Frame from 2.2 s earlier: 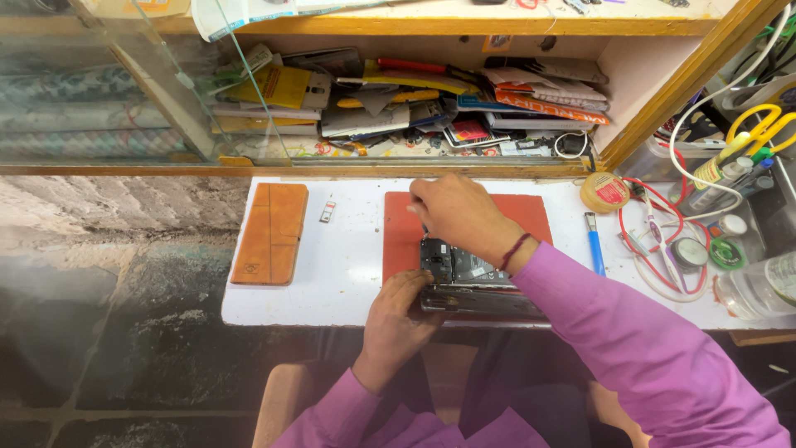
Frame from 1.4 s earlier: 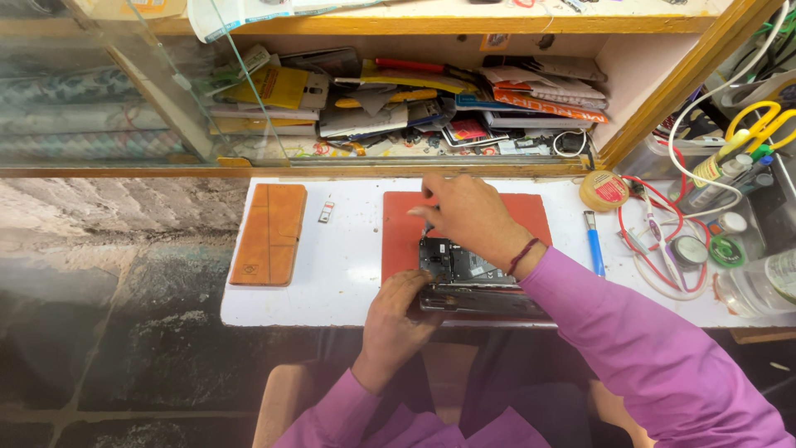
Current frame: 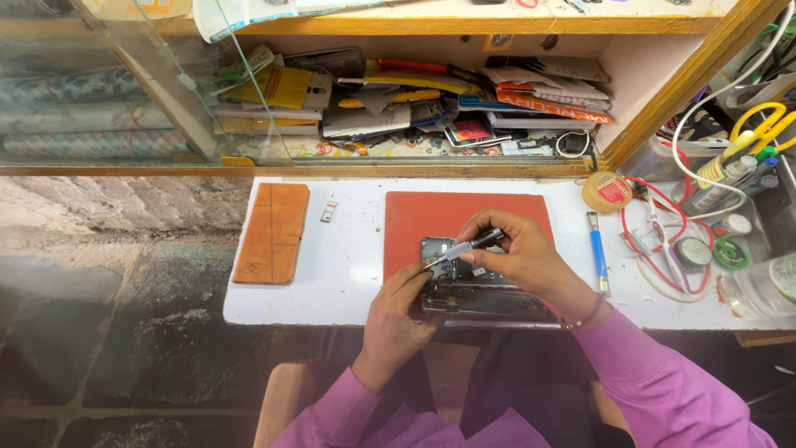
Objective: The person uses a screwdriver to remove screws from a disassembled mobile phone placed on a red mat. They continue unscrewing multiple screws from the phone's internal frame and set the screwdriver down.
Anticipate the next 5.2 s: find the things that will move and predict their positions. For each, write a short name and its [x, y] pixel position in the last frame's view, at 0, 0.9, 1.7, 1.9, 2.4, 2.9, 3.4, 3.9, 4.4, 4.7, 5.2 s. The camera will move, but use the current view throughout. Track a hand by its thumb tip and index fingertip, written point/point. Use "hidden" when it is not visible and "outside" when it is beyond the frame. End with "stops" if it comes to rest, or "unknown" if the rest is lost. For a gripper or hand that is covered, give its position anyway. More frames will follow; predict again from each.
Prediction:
grey precision screwdriver: [465, 248] [445, 255] [451, 227] [441, 226] [422, 230] [421, 227] [422, 226] [424, 227] [421, 226] [424, 228] [430, 236]
right hand: [465, 258]/[464, 243] [444, 267]/[440, 251] [443, 234]/[446, 217] [430, 237]/[437, 219] [414, 228]/[408, 219] [416, 235]/[398, 227] [407, 221]/[422, 212] [417, 235]/[403, 216] [411, 228]/[412, 217] [410, 234]/[408, 220] [437, 245]/[426, 234]

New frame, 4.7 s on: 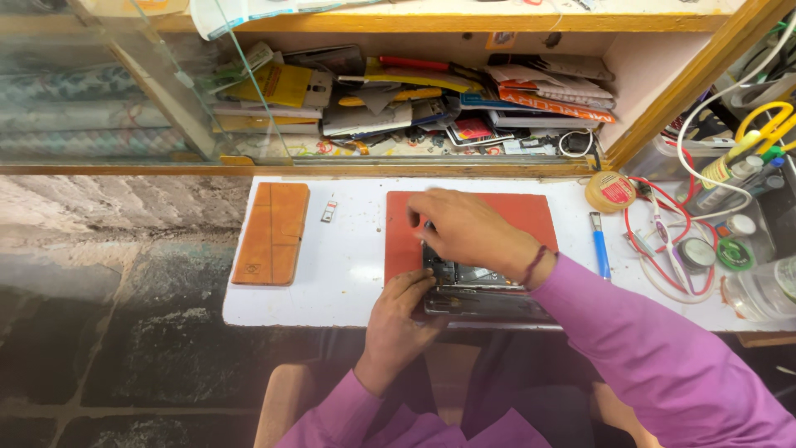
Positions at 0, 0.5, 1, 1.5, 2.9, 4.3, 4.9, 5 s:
grey precision screwdriver: [427, 228] [433, 236] [453, 231] [453, 230] [428, 229] [456, 245] [572, 237] [599, 254]
right hand: [412, 233]/[410, 220] [440, 244]/[429, 234] [451, 240]/[449, 224] [451, 239]/[449, 220] [417, 239]/[403, 222] [461, 249]/[458, 239] [571, 244]/[576, 232] [596, 265]/[600, 248]

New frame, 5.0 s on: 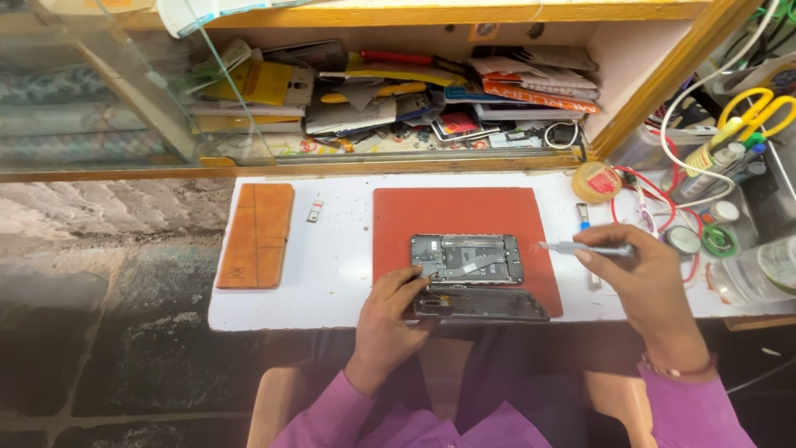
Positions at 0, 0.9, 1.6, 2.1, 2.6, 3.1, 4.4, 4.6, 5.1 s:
grey precision screwdriver: [585, 248] [493, 235] [448, 226] [445, 225] [427, 230] [417, 226] [416, 230] [417, 228] [421, 224]
right hand: [582, 259]/[585, 242] [489, 244]/[497, 224] [442, 233]/[448, 216] [438, 231]/[444, 215] [426, 237]/[424, 224] [401, 235]/[413, 204] [407, 245]/[400, 224] [406, 240]/[400, 227] [409, 227]/[415, 211]

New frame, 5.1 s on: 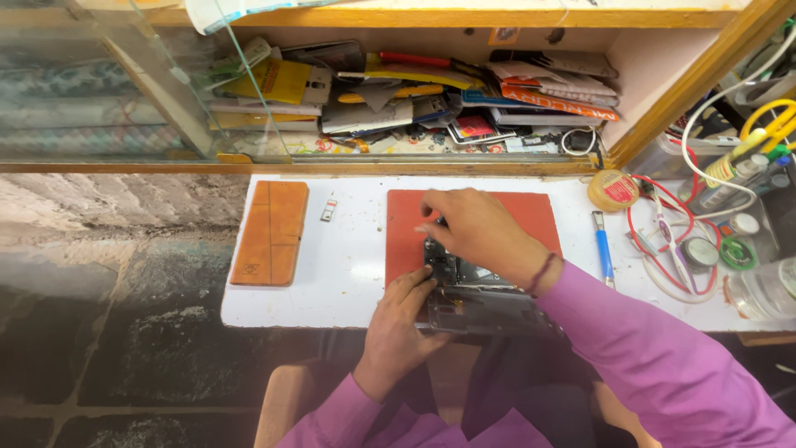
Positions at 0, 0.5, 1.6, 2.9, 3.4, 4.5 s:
grey precision screwdriver: [435, 225] [501, 215] [511, 225] stops
left hand: [451, 324]/[433, 280] [451, 325]/[435, 279] [467, 358]/[440, 276] [423, 256]/[418, 249] stops
right hand: [424, 228]/[429, 212] [498, 224]/[496, 210] [634, 244]/[641, 239] [447, 243]/[445, 234] [436, 243]/[432, 237] [448, 232]/[442, 229]

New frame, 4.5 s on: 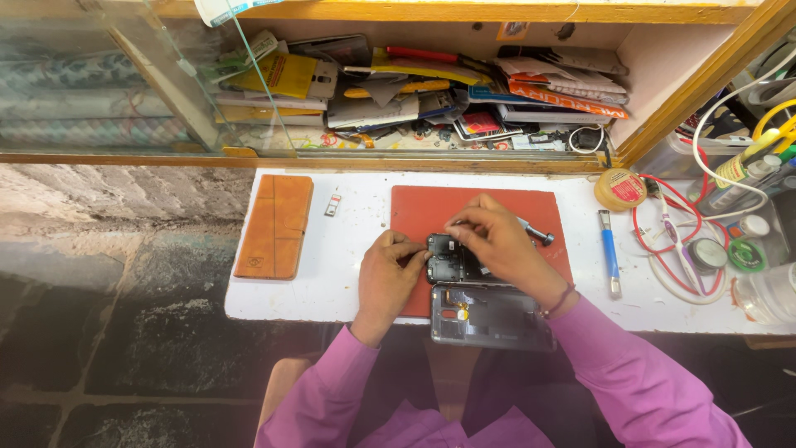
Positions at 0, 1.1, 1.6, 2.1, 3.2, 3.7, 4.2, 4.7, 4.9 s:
small flat metal piece: [449, 229] [433, 241] [431, 241] [431, 239] [428, 235] [434, 234] [452, 210] [401, 233] [406, 234]
left hand: [429, 254]/[424, 248] [428, 253]/[424, 246] [427, 253]/[424, 248] [427, 251]/[423, 246] [425, 241]/[418, 243] [425, 251]/[423, 243] [425, 239]/[417, 225] [401, 235]/[400, 233] [403, 239]/[404, 222]
right hand: [454, 229]/[448, 226] [439, 241]/[434, 235] [436, 239]/[432, 236] [434, 239]/[435, 237] [437, 229]/[435, 230] [438, 236]/[438, 232] [460, 211]/[457, 205] [517, 219]/[523, 204] [522, 229]/[528, 217]

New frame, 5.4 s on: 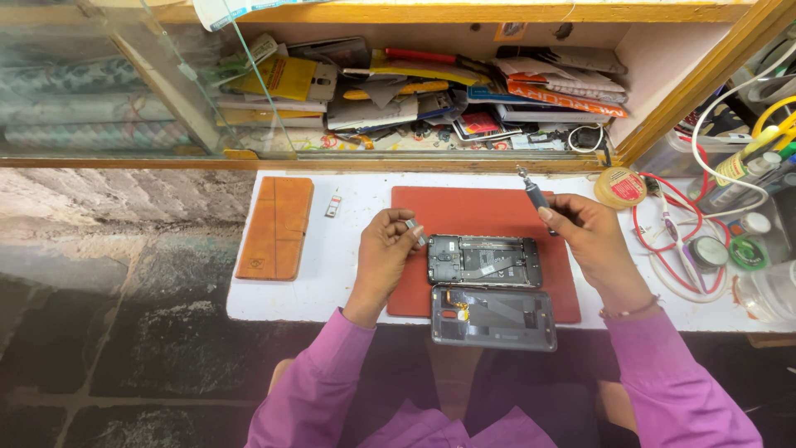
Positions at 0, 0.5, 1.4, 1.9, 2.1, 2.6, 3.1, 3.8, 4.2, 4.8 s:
grey precision screwdriver: [537, 200] [543, 222] [544, 231] [543, 233] [536, 244] [535, 248] [481, 249] [465, 251] hidden hidden
left hand: [418, 229]/[414, 217] [418, 242]/[415, 241] [419, 235]/[431, 231] [419, 235]/[431, 233] [424, 236]/[433, 234] [423, 237]/[434, 235] [425, 241]/[434, 234] [423, 240]/[433, 234] [421, 241]/[427, 233] [423, 238]/[428, 227]
right hand: [544, 213]/[538, 206] [553, 237]/[544, 229] [556, 249]/[546, 240] [554, 253]/[545, 242] [548, 254]/[542, 238] [546, 257]/[539, 242] [481, 256]/[481, 242] [462, 253]/[463, 242] [437, 255]/[437, 243] [423, 247]/[424, 235]

